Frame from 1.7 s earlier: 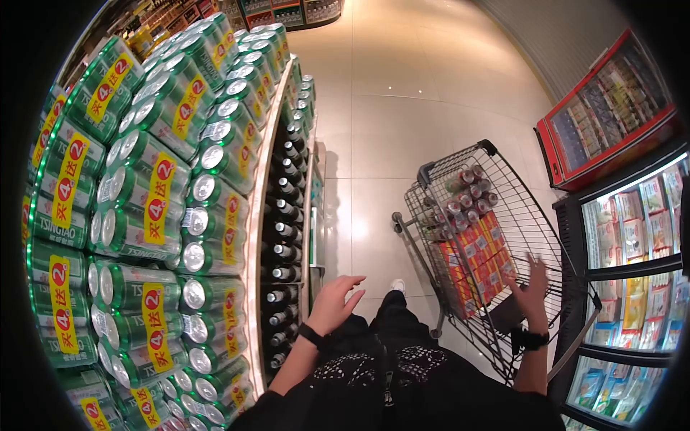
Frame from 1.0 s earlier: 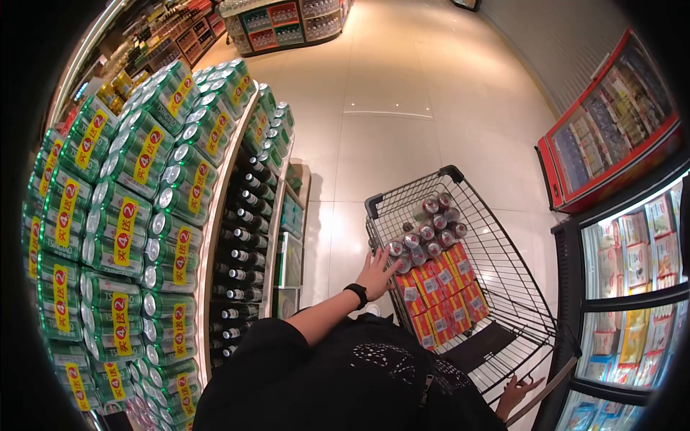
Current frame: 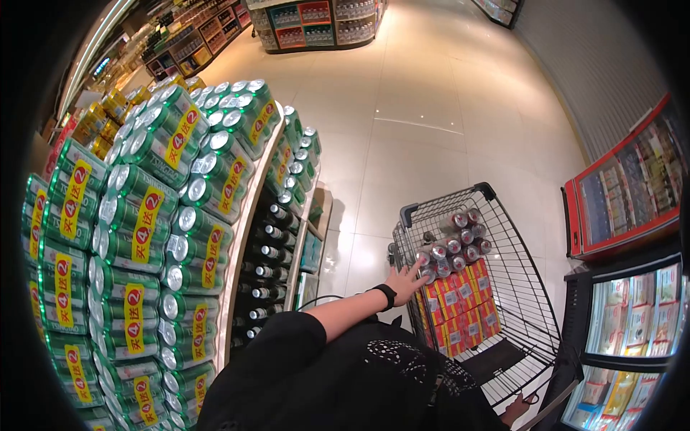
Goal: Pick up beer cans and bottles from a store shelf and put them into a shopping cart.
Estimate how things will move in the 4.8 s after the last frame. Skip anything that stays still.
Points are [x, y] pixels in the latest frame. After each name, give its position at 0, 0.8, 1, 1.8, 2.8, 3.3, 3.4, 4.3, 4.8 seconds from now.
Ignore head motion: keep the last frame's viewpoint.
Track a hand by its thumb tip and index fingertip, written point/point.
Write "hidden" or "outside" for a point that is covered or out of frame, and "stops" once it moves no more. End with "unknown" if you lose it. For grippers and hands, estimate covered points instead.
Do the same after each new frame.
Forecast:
black wire shopping cart: [474, 296] [468, 213] [471, 195] [455, 133] [412, 83] [393, 65] [389, 62] [329, 52] [317, 68]
left hand: [406, 296]/[428, 276] [404, 212]/[425, 195] [408, 190]/[425, 177] [401, 133]/[411, 123] [371, 91]/[379, 83] [358, 75]/[361, 69] [354, 71]/[357, 67] [292, 68]/[289, 70] [237, 50]/[232, 52]
right hand: [521, 395]/[533, 392] [544, 305]/[548, 305] [544, 287]/[551, 285] [539, 195]/[548, 191] [497, 111]/[506, 110] [472, 78]/[481, 78] [468, 75]/[476, 74] [387, 48]/[394, 47] [360, 41]/[365, 40]

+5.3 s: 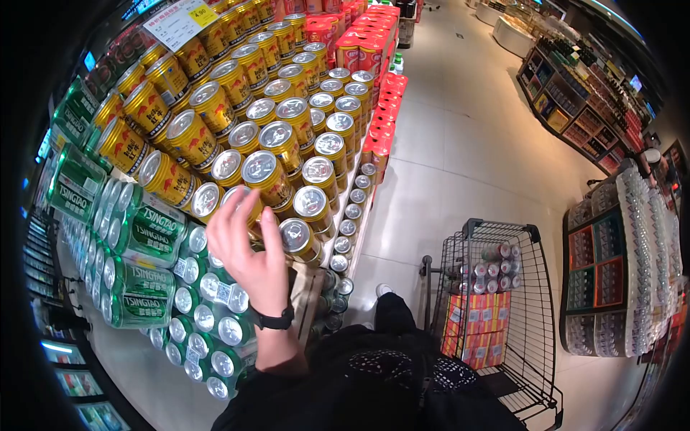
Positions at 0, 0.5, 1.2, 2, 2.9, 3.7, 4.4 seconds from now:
black wire shopping cart: [491, 315] [500, 280] [502, 238] [494, 222] [492, 232] stops
gold Red Bull can: [241, 207] [241, 207] [241, 207] [241, 207] [243, 208] [236, 213] [453, 144]
gold Red Bull can: [295, 119] [295, 119] [295, 119] [295, 119] [294, 119] [331, 93] [519, 142]
left hand: [267, 211]/[254, 193] [257, 188]/[230, 178] [241, 193]/[225, 183] [245, 191]/[231, 180] [266, 204]/[225, 184] [247, 199]/[183, 194] [466, 149]/[448, 110]
right hand: [518, 400]/[523, 401] [545, 369]/[550, 369] [560, 307]/[563, 303] [563, 280]/[566, 287] [310, 126]/[291, 95] [330, 97]/[324, 61] [519, 145]/[528, 126]

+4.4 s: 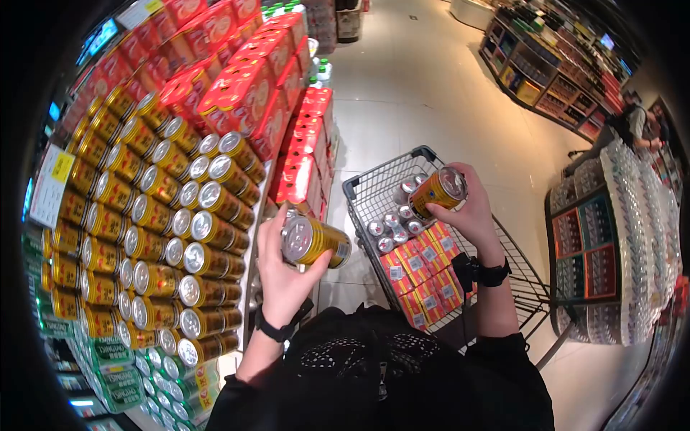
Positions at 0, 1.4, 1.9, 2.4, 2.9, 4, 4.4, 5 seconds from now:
gold Red Bull can: [315, 241] [373, 214] hidden hidden hidden hidden hidden hidden
gold Red Bull can: [438, 192] [385, 210] [380, 216] hidden hidden hidden hidden hidden
gold Red Bull can: [155, 314] hidden hidden hidden hidden [153, 305] [158, 303] [191, 268]
gold Red Bull can: [156, 280] hidden hidden hidden hidden [154, 273] [158, 269] [318, 170]
left hand: [325, 254]/[287, 207] [379, 214]/[376, 209] [374, 219]/[372, 217] [381, 216]/[376, 216] [376, 181]/[372, 168] [153, 317]/[128, 313] [159, 314]/[130, 307] [200, 291]/[135, 268]
right hand: [431, 206]/[449, 169] [387, 207]/[385, 196] [383, 210]/[382, 201] [385, 203]/[384, 201] [418, 209]/[420, 201] [156, 297]/[130, 262] [154, 297]/[131, 262] [301, 210]/[308, 129]

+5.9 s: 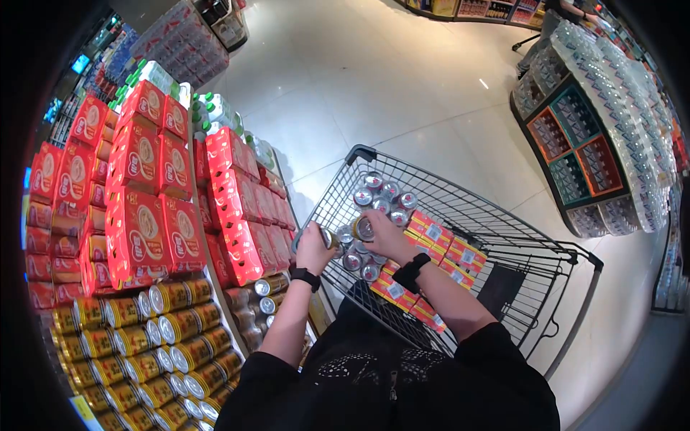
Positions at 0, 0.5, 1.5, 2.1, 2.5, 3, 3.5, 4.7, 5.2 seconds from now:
gold Red Bull can: [319, 238] [323, 243] [329, 235] [335, 247] [338, 246] [338, 249] [333, 255] hidden hidden
gold Red Bull can: [363, 228] [346, 216] [345, 219] hidden hidden hidden hidden hidden hidden
left hand: [334, 247]/[318, 230] [330, 255]/[320, 237] [333, 249]/[322, 231] [328, 252]/[323, 229] [335, 258]/[326, 232] [335, 267]/[327, 238] [344, 246]/[332, 222] outside outside
right hand: [365, 244]/[363, 217] [345, 218]/[340, 216] [342, 220]/[338, 214] [406, 267]/[402, 251] [399, 280]/[398, 267] [400, 288]/[401, 276] [418, 289]/[419, 277] outside outside

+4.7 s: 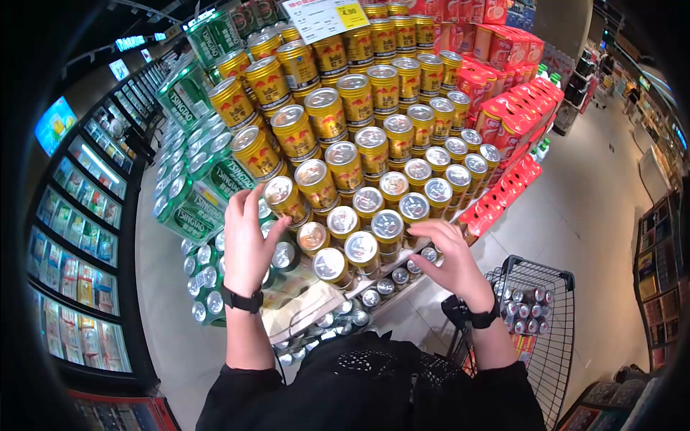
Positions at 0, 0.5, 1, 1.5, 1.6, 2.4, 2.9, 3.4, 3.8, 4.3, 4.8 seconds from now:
gold Red Bull can: [287, 199] [285, 194] [263, 194] [493, 232] [536, 249] [536, 280] [522, 288] [516, 291] [512, 291] [506, 294] hidden
gold Red Bull can: [317, 184] [309, 179] [312, 182] [569, 267] [581, 295] [550, 309] [536, 290] [530, 293] [525, 294] [532, 294] hidden
left hand: [284, 220]/[259, 185] [301, 205]/[268, 187] [282, 202]/[245, 182] [509, 252]/[494, 194] [544, 271]/[545, 222] [535, 289]/[543, 270] [519, 294]/[526, 281] [512, 296]/[520, 285] [510, 293]/[516, 288] [504, 296]/[511, 286] [535, 286]/[538, 273]
right hand: [412, 258]/[413, 231] [314, 197]/[314, 159] [315, 205]/[312, 158] [553, 284]/[581, 246] [568, 307]/[593, 279] [542, 312]/[559, 303] [531, 296]/[542, 284] [529, 297]/[533, 288] [525, 297]/[528, 288] [529, 305]/[538, 289] [510, 357]/[518, 349]

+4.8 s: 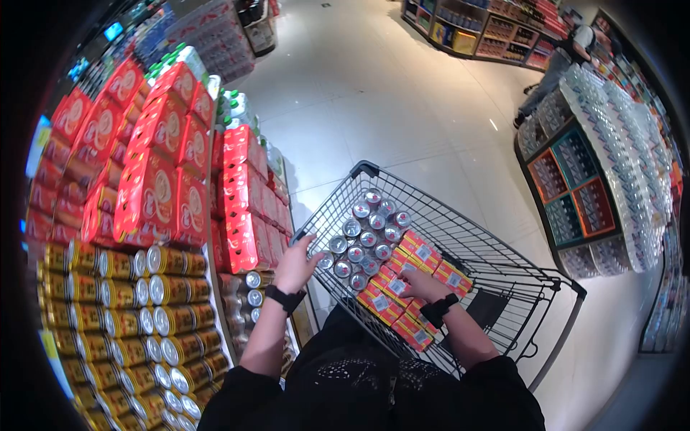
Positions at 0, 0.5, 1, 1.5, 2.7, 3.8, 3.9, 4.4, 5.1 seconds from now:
gold Red Bull can: hidden hidden outside [145, 426] outside [420, 331] [421, 333] [425, 338] [419, 343]
gold Red Bull can: outside outside outside [132, 413] outside [432, 338] [431, 340] [431, 343] [431, 354]
left hand: [321, 256]/[312, 239] [288, 381]/[267, 359] outside [158, 423]/[146, 423] outside [410, 336]/[419, 314] [409, 334]/[418, 316] [418, 343]/[424, 331] [433, 310]/[437, 299]
right hand: [401, 296]/[400, 278] [340, 323]/[330, 301] [212, 421]/[193, 413] [144, 389]/[118, 375] [322, 416]/[306, 400] [422, 344]/[435, 329] [425, 348]/[434, 332] [424, 352]/[431, 340] [441, 325]/[442, 324]

